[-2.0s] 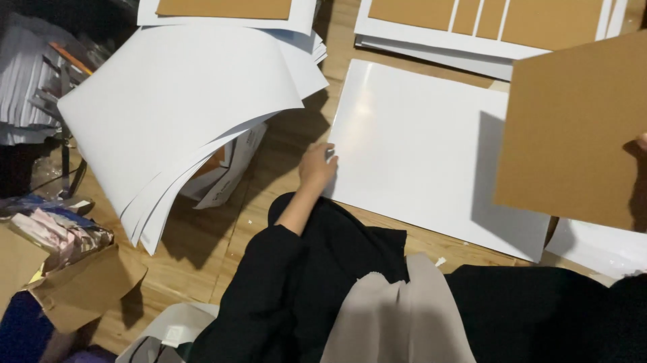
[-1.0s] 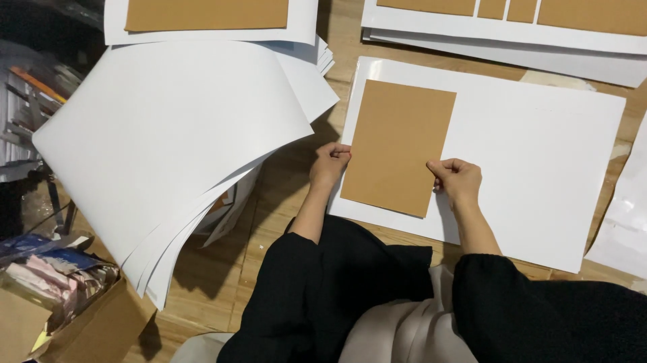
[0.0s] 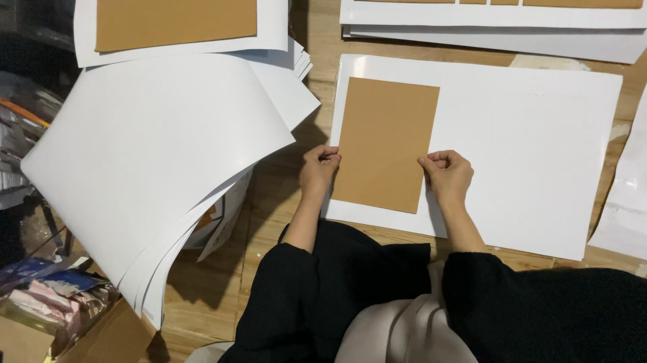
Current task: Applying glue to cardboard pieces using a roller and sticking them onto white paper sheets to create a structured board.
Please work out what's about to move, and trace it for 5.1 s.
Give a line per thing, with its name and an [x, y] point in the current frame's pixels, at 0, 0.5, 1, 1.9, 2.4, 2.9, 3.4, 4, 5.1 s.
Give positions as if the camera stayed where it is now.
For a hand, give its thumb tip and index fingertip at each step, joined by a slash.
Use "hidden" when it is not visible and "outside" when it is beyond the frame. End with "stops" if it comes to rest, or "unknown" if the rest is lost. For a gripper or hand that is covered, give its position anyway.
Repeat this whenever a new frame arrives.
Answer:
left hand: [339, 160]/[339, 153] [340, 160]/[340, 153] [339, 158]/[340, 151] [339, 158]/[338, 152] [338, 158]/[338, 152] [338, 157]/[338, 152] [338, 157]/[338, 152] [336, 164]/[349, 138] [351, 169]/[350, 134]
right hand: [421, 162]/[431, 161] [423, 162]/[434, 161] [426, 162]/[436, 162] [424, 161]/[435, 162] [422, 161]/[435, 161] [423, 162]/[434, 161] [424, 161]/[435, 162] [436, 162]/[436, 163] unknown

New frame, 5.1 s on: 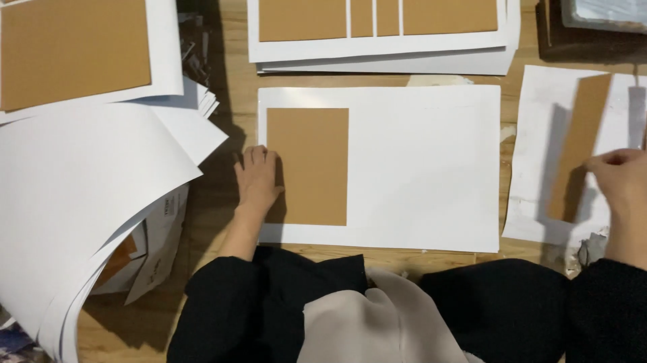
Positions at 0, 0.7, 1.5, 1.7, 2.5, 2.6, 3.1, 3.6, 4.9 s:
left hand: [281, 190]/[275, 158] [354, 225]/[352, 172] [353, 225]/[355, 174] [352, 228]/[355, 173] [346, 226]/[356, 176] [347, 225]/[356, 176] [345, 225]/[355, 176] [347, 224]/[355, 176] [353, 227]/[356, 177]

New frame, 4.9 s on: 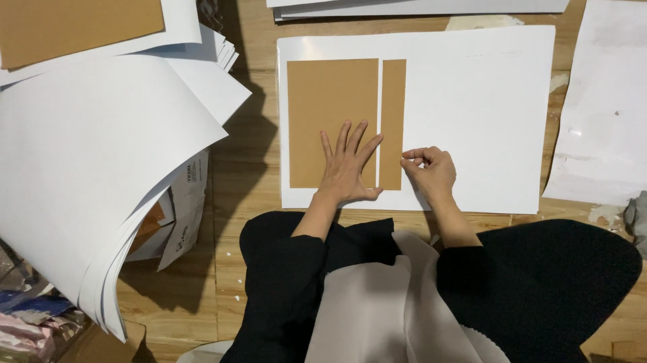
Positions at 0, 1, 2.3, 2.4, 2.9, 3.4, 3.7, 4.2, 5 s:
left hand: [378, 190]/[381, 137] [378, 191]/[379, 138] [372, 175]/[372, 132] [365, 166]/[369, 134] [370, 187]/[372, 136] [367, 189]/[373, 136] [372, 191]/[377, 141] [374, 189]/[377, 141] [369, 177]/[375, 138]
right hand: [400, 164]/[407, 158] [400, 165]/[406, 152] [410, 164]/[409, 153] [411, 166]/[409, 158] [392, 184]/[404, 156] [383, 192]/[402, 151] [385, 190]/[401, 149] [386, 190]/[399, 148] [392, 189]/[403, 153]

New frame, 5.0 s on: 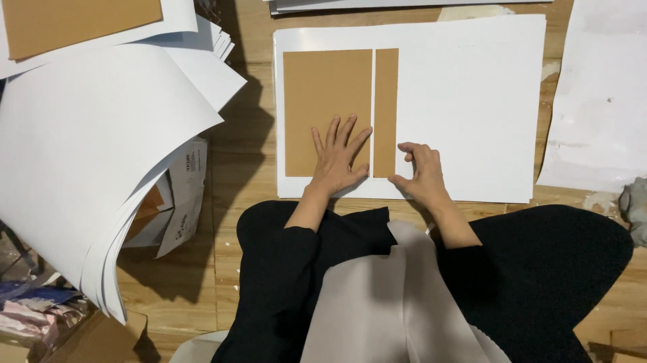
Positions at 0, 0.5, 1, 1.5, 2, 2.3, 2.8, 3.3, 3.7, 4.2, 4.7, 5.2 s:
narrow brown cardboard strip: hidden hidden hidden hidden hidden outside outside [551, 110] [427, 117] [412, 112] stops
right hand: [389, 181]/[399, 145] [387, 180]/[395, 152] [387, 179]/[396, 152] [387, 178]/[395, 151] [390, 175]/[398, 150] [524, 114]/[533, 108] outside unknown

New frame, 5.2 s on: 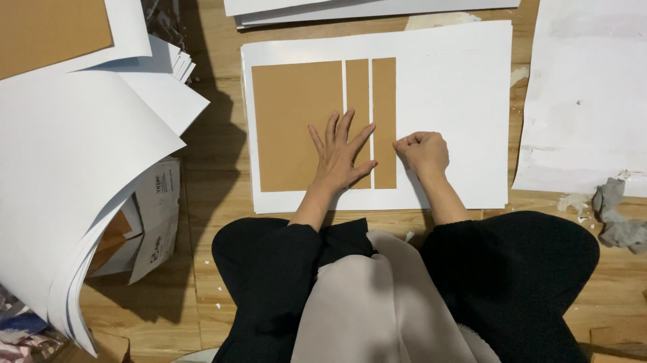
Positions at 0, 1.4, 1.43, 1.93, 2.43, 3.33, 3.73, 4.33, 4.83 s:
large brown cardboard panel: hidden hidden hidden hidden hidden hidden outside [624, 91] [640, 90]
left hand: [377, 163]/[374, 127] [342, 155]/[346, 127] [343, 157]/[344, 127] [349, 181]/[331, 134] [296, 152]/[299, 156] [308, 158]/[303, 153] [372, 155]/[372, 147] [431, 157]/[433, 149] [444, 171]/[446, 160]
right hand: [399, 146]/[404, 149] [397, 151]/[407, 136] [397, 152]/[407, 137] [402, 159]/[416, 131] [528, 181]/[537, 180] unknown

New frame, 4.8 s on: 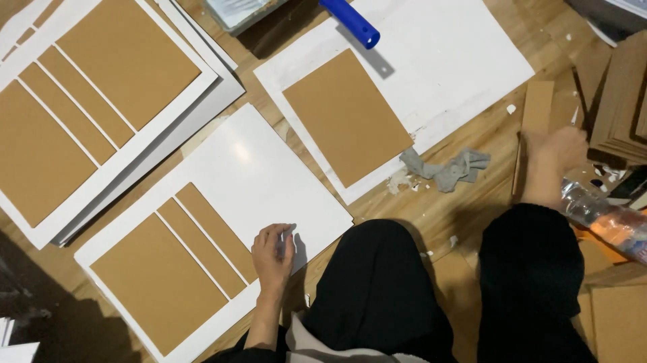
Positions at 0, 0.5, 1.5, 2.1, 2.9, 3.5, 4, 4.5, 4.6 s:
narrow brown cardboard strip: [535, 125] [532, 110] [380, 99] [389, 96] stops
narrow brown cardboard strip: hidden hidden [541, 160] [545, 146] [438, 85] [332, 202] [350, 271] [354, 335] [337, 349]
left hand: [291, 237]/[288, 227] [295, 239]/[293, 230] [299, 237]/[300, 229] [301, 239]/[301, 229] [308, 243]/[308, 232] [348, 205]/[337, 189] [360, 270]/[342, 224] [350, 303]/[337, 275] [345, 318]/[337, 314]
right hand: [521, 130]/[558, 141] [518, 119]/[532, 120] [400, 103]/[400, 94] [515, 134]/[544, 145] [458, 88]/[456, 86] [352, 210]/[354, 205] [363, 282]/[355, 242] [368, 305]/[356, 283] [365, 305]/[356, 288]

